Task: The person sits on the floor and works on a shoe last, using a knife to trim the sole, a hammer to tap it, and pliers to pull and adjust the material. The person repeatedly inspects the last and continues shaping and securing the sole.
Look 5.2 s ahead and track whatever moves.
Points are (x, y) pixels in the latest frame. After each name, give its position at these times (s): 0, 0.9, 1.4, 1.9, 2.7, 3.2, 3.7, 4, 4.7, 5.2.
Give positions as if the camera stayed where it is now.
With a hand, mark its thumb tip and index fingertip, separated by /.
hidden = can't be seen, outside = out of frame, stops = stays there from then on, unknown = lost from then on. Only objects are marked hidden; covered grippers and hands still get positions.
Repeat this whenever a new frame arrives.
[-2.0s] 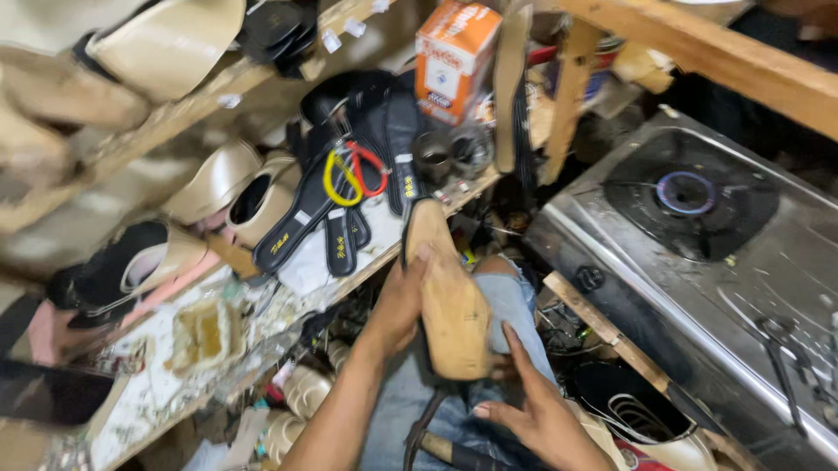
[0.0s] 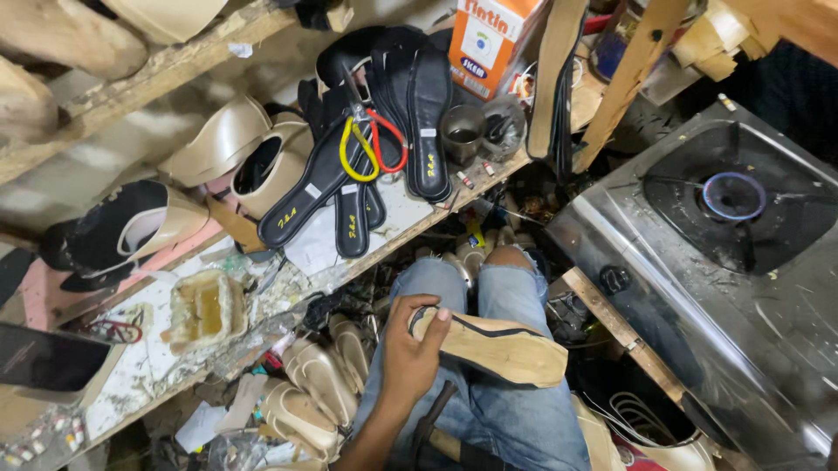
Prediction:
wooden shoe last with black sole: (491, 347) (484, 340) (475, 334) (503, 323) (480, 322) (488, 319) (491, 310) (497, 311) (496, 315) (493, 318)
dark metal pliers: hidden (504, 347) (611, 380) (463, 400) stops
left hand: (447, 314)/(436, 302) (447, 302)/(445, 298) (418, 293)/(416, 293) (441, 312)/(435, 290) (425, 319)/(419, 292) (441, 301)/(433, 287) (446, 294)/(436, 282) (450, 294)/(438, 282) (452, 298)/(440, 286) (449, 300)/(438, 289)
right hand: (797, 363)/(828, 364) (509, 359)/(510, 370) (629, 352)/(608, 352) (459, 348)/(467, 288) (441, 348)/(442, 296) (470, 336)/(483, 283) (815, 295)/(819, 288) outside (802, 328)/(805, 324) (792, 336)/(788, 335)

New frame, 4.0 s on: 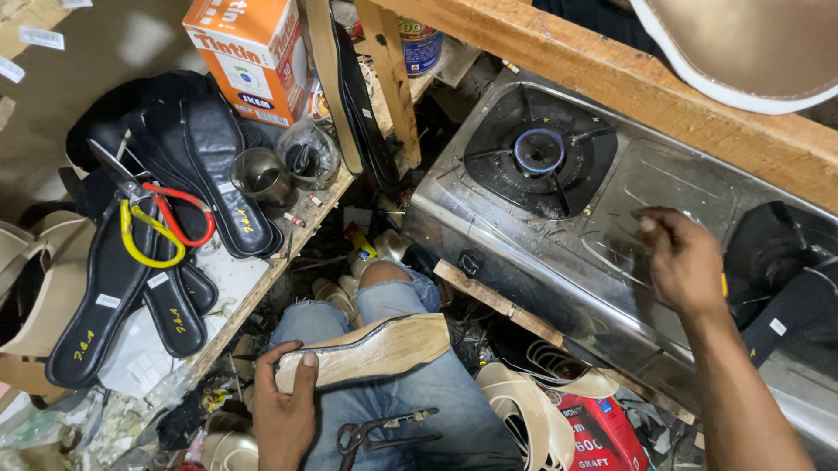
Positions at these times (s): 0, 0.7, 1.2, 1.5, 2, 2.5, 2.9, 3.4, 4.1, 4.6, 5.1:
wooden shoe last with black sole: (368, 351) (367, 356) (364, 362) (360, 366) (327, 370) (332, 387) (339, 412) (335, 414) (346, 414) (349, 416) (353, 418)
left hand: (309, 357)/(295, 347) (310, 362)/(298, 351) (307, 367)/(295, 357) (309, 371)/(297, 359) (287, 381)/(274, 367) (280, 397)/(265, 382) (288, 434)/(278, 398) (293, 461)/(270, 398) (301, 461)/(277, 400) (295, 427)/(291, 391) (329, 419)/(321, 389)
right hand: (647, 226)/(640, 219) (619, 259)/(621, 254) (608, 275)/(607, 274) (416, 350)/(410, 343) (316, 370)/(319, 363) (325, 401)/(304, 378) (331, 456)/(321, 402) (338, 449)/(331, 395) (347, 450)/(339, 399) (342, 453)/(336, 398) (348, 449)/(347, 370)

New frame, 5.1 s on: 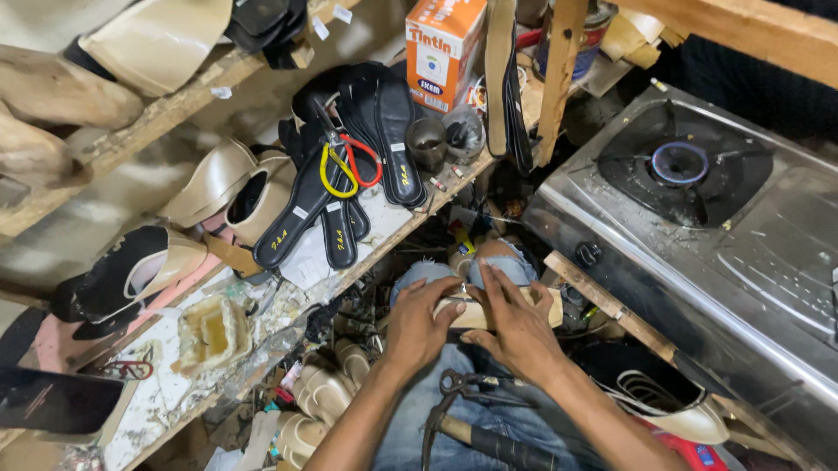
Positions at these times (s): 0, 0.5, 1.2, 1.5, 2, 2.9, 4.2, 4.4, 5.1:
wooden shoe last with black sole: (478, 310) (483, 307) (495, 305) (499, 305) (504, 309) (510, 318) (445, 301) (448, 289) (456, 265)
hammer with wooden handle: (456, 429) (456, 429) (479, 384) (499, 310) (500, 324) (498, 365) (461, 414) (455, 421) (455, 421)
left hand: (460, 303)/(458, 278) (464, 301)/(462, 294) (457, 299)/(456, 292) (461, 302)/(460, 292) (462, 308)/(461, 297) (463, 311)/(467, 284) (393, 270)/(444, 251) (391, 255)/(450, 230) (405, 233)/(462, 216)
right hand: (465, 339)/(481, 269) (469, 337)/(483, 270) (500, 409)/(488, 384) (513, 340)/(514, 303) (519, 346)/(521, 310) (510, 393)/(512, 348) (471, 381)/(501, 319) (479, 384)/(507, 303) (474, 328)/(496, 283)

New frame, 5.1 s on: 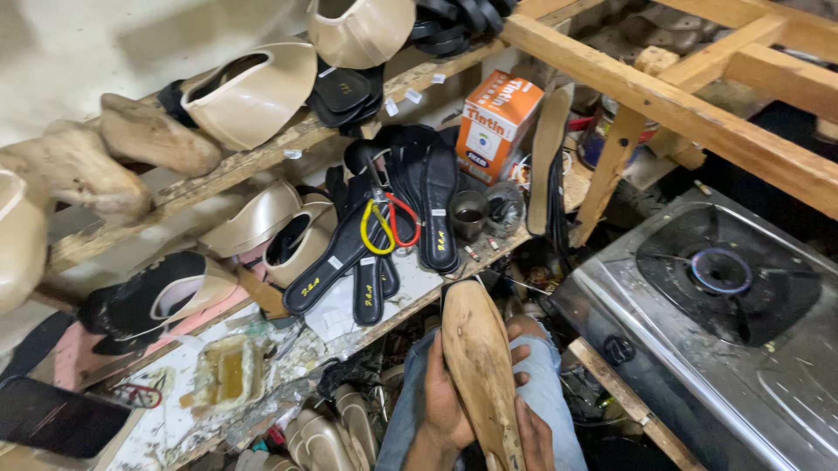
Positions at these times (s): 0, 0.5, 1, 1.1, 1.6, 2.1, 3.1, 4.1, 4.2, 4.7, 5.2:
wooden shoe last with black sole: (481, 370) (498, 387) (491, 384) (495, 386) (517, 389) (519, 399) (514, 432) (521, 437) (522, 430) (526, 428) (529, 441)
hammer with wooden handle: outside outside outside outside outside outside outside outside (629, 464) outside outside
left hand: (433, 332)/(496, 321) (501, 359)/(516, 337) (545, 426)/(563, 380) (551, 425)/(570, 381) (572, 431)/(582, 378) (578, 433)/(575, 364) (572, 435)/(574, 408) (591, 466)/(585, 402) (590, 465)/(584, 401) (589, 465)/(580, 402) outside/(592, 416)
right hand: (491, 440)/(521, 395) outside/(565, 431) (832, 424)/(832, 418) (816, 415)/(818, 411) (741, 430)/(737, 412) (585, 405)/(589, 403) (572, 436)/(593, 426) outside/(638, 464) outside outside outside

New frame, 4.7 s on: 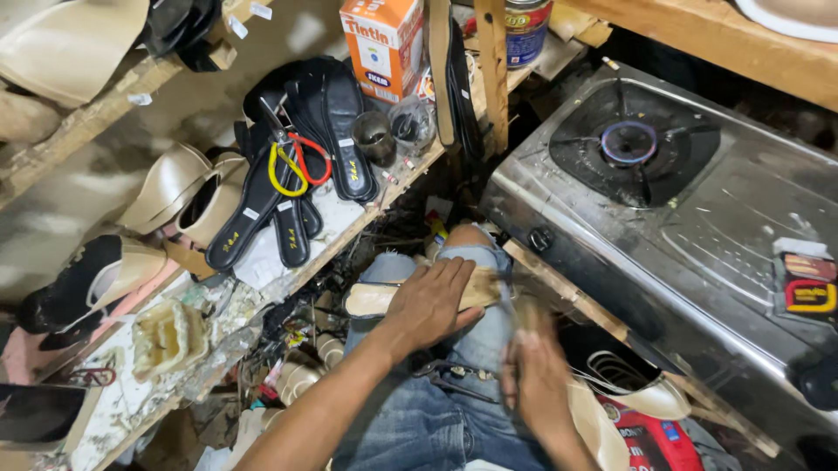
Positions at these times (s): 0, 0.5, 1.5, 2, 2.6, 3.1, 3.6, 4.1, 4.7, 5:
wooden shoe last with black sole: (422, 294) (420, 302) (379, 295) (387, 286) (311, 292) (278, 292) (290, 278) (308, 272) (307, 297) (302, 306)
hammer with wooden handle: (524, 311) (442, 419) outside hidden hidden hidden hidden hidden hidden hidden
scissors with red and yellow handles: (291, 148) (291, 148) (291, 148) (291, 148) (291, 148) (284, 133) (426, 305) (417, 305) (398, 297) (420, 304)
left hand: (478, 312)/(467, 263) (474, 339)/(471, 269) (318, 242)/(383, 221) (335, 236)/(390, 219) (299, 297)/(323, 278) (274, 289)/(276, 263) (279, 252)/(292, 236) (297, 249)/(318, 232) (306, 281)/(324, 263) (313, 290)/(321, 268)
right hand: (541, 334)/(545, 299) (452, 432)/(432, 406) (396, 385)/(415, 306) (425, 351)/(425, 301) (293, 192)/(297, 180) (237, 134)/(252, 116) (410, 309)/(398, 277) (398, 309)/(396, 274) (379, 301)/(364, 262) (399, 302)/(393, 285)

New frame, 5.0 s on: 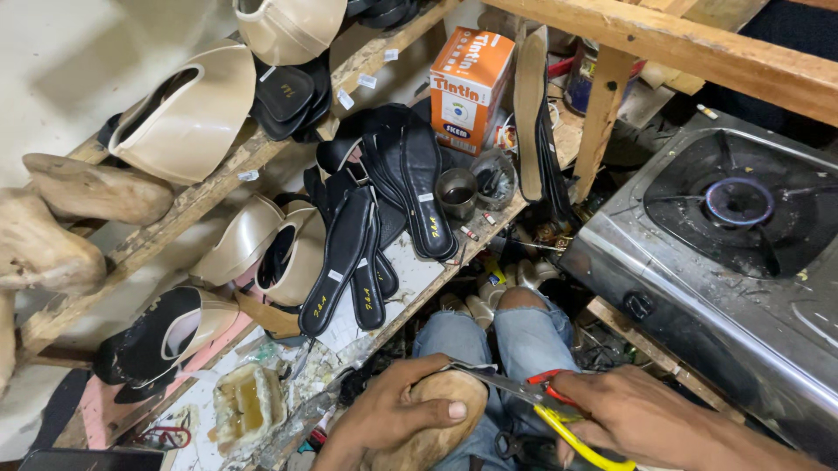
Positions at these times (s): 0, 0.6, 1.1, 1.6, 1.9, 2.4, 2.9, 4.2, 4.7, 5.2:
wooden shoe last with black sole: (436, 421) (480, 419) (464, 414) (350, 370) (377, 361) (392, 357) (385, 360) (452, 359) (554, 366) (759, 212)
scissors with red and yellow handles: (547, 403) (555, 372) (578, 370) (513, 418) (525, 408) (553, 405) (537, 395) (364, 239) stops
left hand: (456, 409)/(445, 366) (501, 411)/(500, 351) (470, 397)/(478, 354) (428, 393)/(398, 357) (447, 398)/(424, 357) (463, 418)/(467, 381) (450, 420)/(453, 375) (422, 415)/(379, 336) (546, 304)/(482, 237) (488, 334)/(487, 314)
right hand: (563, 431)/(546, 403) (547, 406)/(527, 379) (548, 386)/(528, 366) (512, 445)/(504, 394) (528, 442)/(519, 387) (555, 448)/(544, 380) (535, 434)/(529, 377) (496, 347)/(473, 280) (554, 454)/(549, 363) (766, 222)/(736, 219)

